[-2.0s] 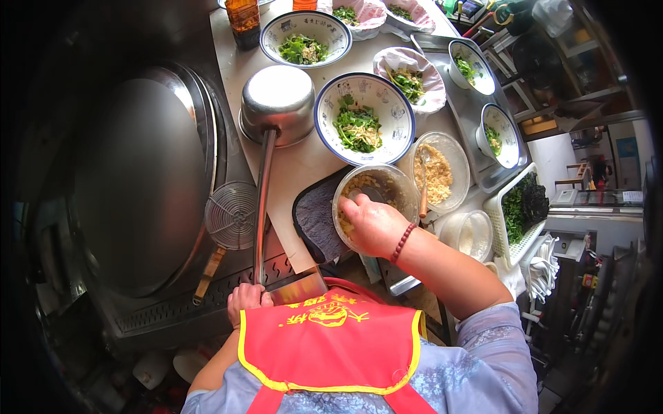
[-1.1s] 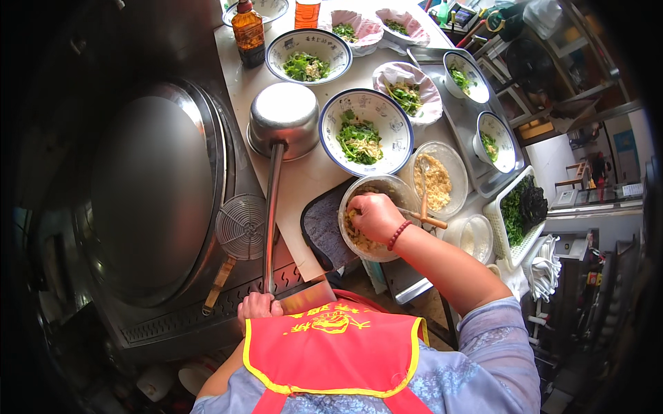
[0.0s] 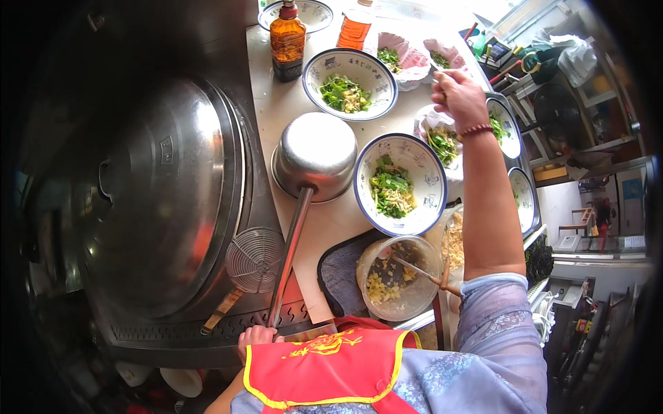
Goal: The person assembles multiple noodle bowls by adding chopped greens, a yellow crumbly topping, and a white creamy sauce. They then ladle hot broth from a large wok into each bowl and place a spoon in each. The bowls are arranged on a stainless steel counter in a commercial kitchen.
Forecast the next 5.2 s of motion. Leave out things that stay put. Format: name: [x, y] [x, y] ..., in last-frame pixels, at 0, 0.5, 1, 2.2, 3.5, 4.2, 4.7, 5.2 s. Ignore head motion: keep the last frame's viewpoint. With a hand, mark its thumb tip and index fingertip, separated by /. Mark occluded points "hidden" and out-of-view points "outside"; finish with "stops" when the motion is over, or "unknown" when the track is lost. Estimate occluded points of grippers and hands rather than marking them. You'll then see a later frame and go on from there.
clear plastic tub of chopped yellow topping: [400, 277] [400, 277] [407, 275] [389, 281] [393, 277] [404, 286] [409, 285] [408, 293]
wooden-handled spoon: [420, 271] [420, 271] [420, 271] [420, 271] [420, 271] [395, 262] [355, 276] [362, 304]
left hand: [280, 339]/[273, 335] [357, 289]/[348, 266] [371, 273]/[368, 249] [354, 270]/[351, 248] [354, 280]/[351, 251] [391, 267]/[385, 265] [372, 267]/[378, 251] [380, 284]/[387, 280]
right hand: [436, 77]/[432, 79] [426, 245]/[422, 238] [367, 295]/[364, 288] [403, 275]/[396, 263] [446, 65]/[434, 62] [510, 271]/[499, 262] [370, 261]/[369, 246] [365, 296]/[358, 289]

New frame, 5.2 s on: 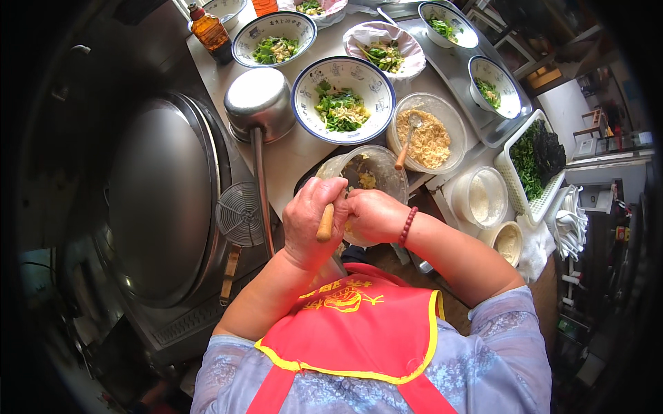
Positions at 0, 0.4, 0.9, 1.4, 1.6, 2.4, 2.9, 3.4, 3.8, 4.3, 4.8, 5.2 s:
clear plastic tub of chopped yellow topping: [364, 186] [386, 180] [379, 189] [348, 196] [344, 196] [348, 196] [353, 191] [355, 185] [354, 183] [351, 188] stops
wooden-handled spoon: [328, 215] [371, 233] [336, 216] [280, 209] [276, 214] [283, 203] [285, 193] [294, 200] [297, 190] [297, 194] [333, 207] [333, 207]
left hand: [343, 191]/[344, 183] [370, 209]/[378, 194] [353, 191]/[359, 188] [302, 197]/[307, 188] [300, 199]/[304, 189] [303, 192]/[307, 187] [309, 191]/[303, 167] [317, 180]/[312, 163] [314, 175]/[312, 161] [317, 185]/[311, 165] [304, 249]/[284, 226] [299, 264]/[294, 252]
right hand: [352, 219]/[345, 214] [343, 231]/[342, 222] [344, 226]/[343, 226] [429, 131]/[416, 127] [507, 73]/[501, 70] [468, 31]/[464, 30] [457, 40]/[452, 39] [343, 194]/[338, 183] [341, 216]/[331, 211] [353, 169]/[345, 167] [396, 27]/[394, 25] outside

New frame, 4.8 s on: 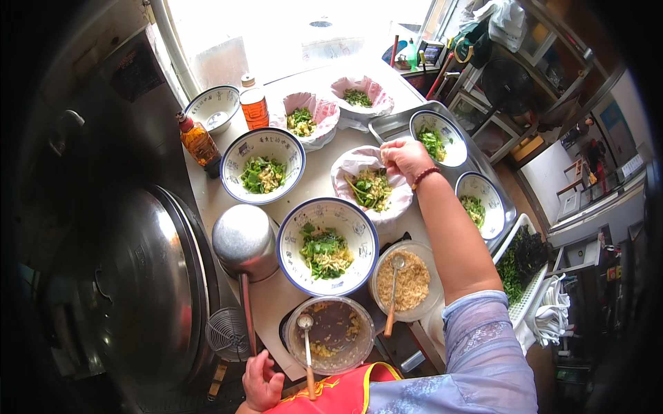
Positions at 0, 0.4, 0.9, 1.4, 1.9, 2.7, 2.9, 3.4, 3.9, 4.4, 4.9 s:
large steel wok lid: [135, 288] [135, 288] [135, 288] [135, 288] [141, 289] [112, 328] [113, 337] [113, 341] [113, 343] [108, 336] [112, 337]
wire skimmer with wooden handle: [228, 346] [228, 346] [228, 346] [228, 346] [241, 342] [221, 364] [195, 350] [179, 276] [155, 304] [138, 271] [178, 300]
left hand: [286, 374]/[268, 354] [282, 379]/[277, 369] [283, 379]/[277, 372] [231, 375]/[223, 368] [113, 266]/[109, 260] [85, 328]/[80, 321] [88, 340]/[81, 330] [89, 344]/[81, 332] [91, 350]/[80, 337] [89, 346]/[77, 333] [87, 341]/[78, 328]
right hand: [385, 151]/[383, 148] [378, 87]/[379, 86] [354, 80]/[362, 86] [277, 281]/[299, 269] [226, 371]/[236, 371] [217, 388]/[222, 383] [194, 388]/[203, 371] [202, 331]/[208, 326] [172, 324]/[169, 330] [149, 294]/[154, 291] [196, 322]/[203, 321]

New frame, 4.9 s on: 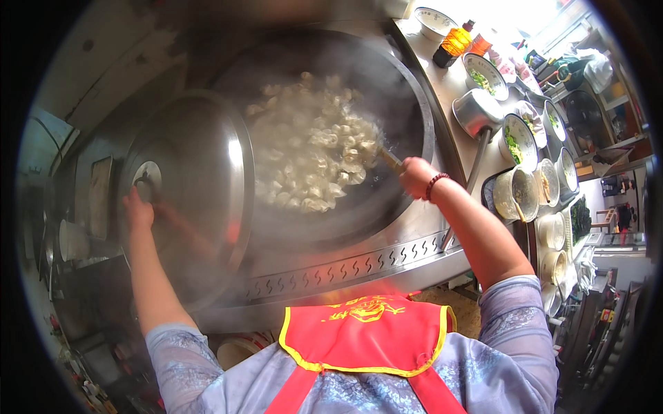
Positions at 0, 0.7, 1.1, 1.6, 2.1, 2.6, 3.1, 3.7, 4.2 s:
large steel wok lid: [186, 202] [185, 199] [223, 172] [305, 124] [379, 116] stops
wire skimmer with wooden handle: [377, 148] [346, 164] [423, 163] [443, 176] [443, 170] stops
clear plastic tub of white granules: [550, 231] [550, 231] [550, 231] [550, 231] [550, 231] [550, 230] [568, 234] [580, 188] [570, 159]
long metal spoon: hidden hidden hidden [560, 286] [560, 286] [559, 281] [582, 282] [581, 206] [588, 180]
left hand: [142, 205]/[132, 186] [141, 200]/[135, 183] [179, 159]/[176, 141] [286, 103]/[277, 83] [453, 173]/[457, 161] [536, 231]/[529, 219] [552, 227]/[552, 212] [569, 179]/[567, 165] [561, 148]/[557, 143]
right hand: [407, 170]/[407, 173] [396, 221]/[396, 214] [456, 241]/[455, 217] [419, 242]/[434, 223] [541, 299]/[538, 297] [553, 286]/[555, 282] [579, 296]/[579, 293] [583, 213]/[579, 209] [592, 184]/[588, 182]

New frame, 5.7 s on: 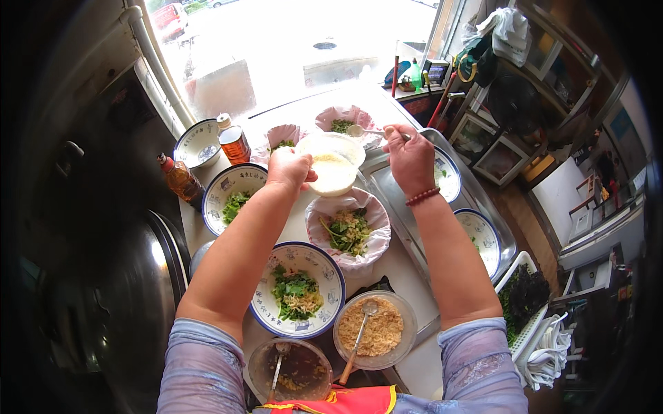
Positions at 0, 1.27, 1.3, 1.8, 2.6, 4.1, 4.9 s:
clear plastic tub of white granules: [329, 164] [182, 227] [181, 227] [277, 246] [267, 302] [441, 368] [444, 364]
long metal spoon: [375, 132] [243, 189] [245, 188] [317, 260] [300, 319] outside [496, 324]
left hand: [311, 157]/[312, 156] [172, 211]/[177, 211] [171, 211]/[174, 211] [254, 219]/[257, 209] [248, 267]/[245, 246] [416, 364]/[413, 344] [262, 410]/[263, 404]
right hand: [389, 131]/[390, 132] [285, 172]/[275, 177] [282, 171]/[276, 176] [338, 254]/[334, 253] [317, 326]/[321, 311] outside [516, 338]/[513, 331]

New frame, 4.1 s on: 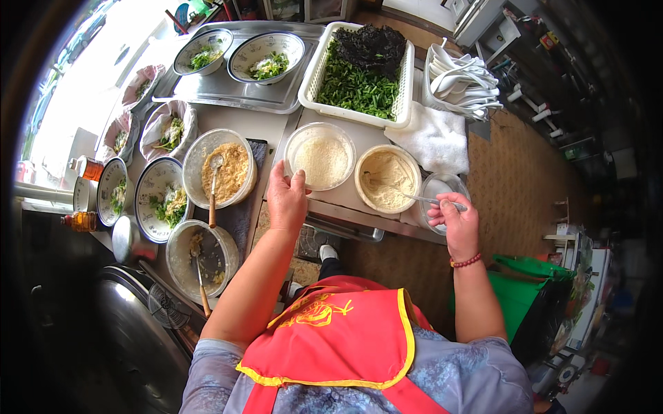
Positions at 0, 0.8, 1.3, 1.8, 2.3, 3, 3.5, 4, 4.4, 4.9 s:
long metal spoon: [412, 197] [323, 81] [278, 61] [229, 50] [161, 75] [112, 117] [382, 127] [406, 188] [407, 162] [193, 117]
left hand: [301, 175]/[286, 163] [254, 330]/[249, 323] [268, 339]/[257, 331] [262, 332]/[255, 327] [260, 328]/[252, 323] [275, 336]/[265, 331] [264, 333]/[255, 329] [255, 330]/[246, 325] [262, 329]/[252, 325] [265, 330]/[256, 326]
right hand: [445, 200]/[439, 198] [359, 72]/[353, 73] [298, 48]/[297, 51] [244, 38]/[244, 38] [170, 62]/[172, 61] [122, 103]/[120, 104] [422, 113]/[413, 112] [429, 190]/[424, 186] [446, 155]/[437, 152] [212, 96]/[211, 97]

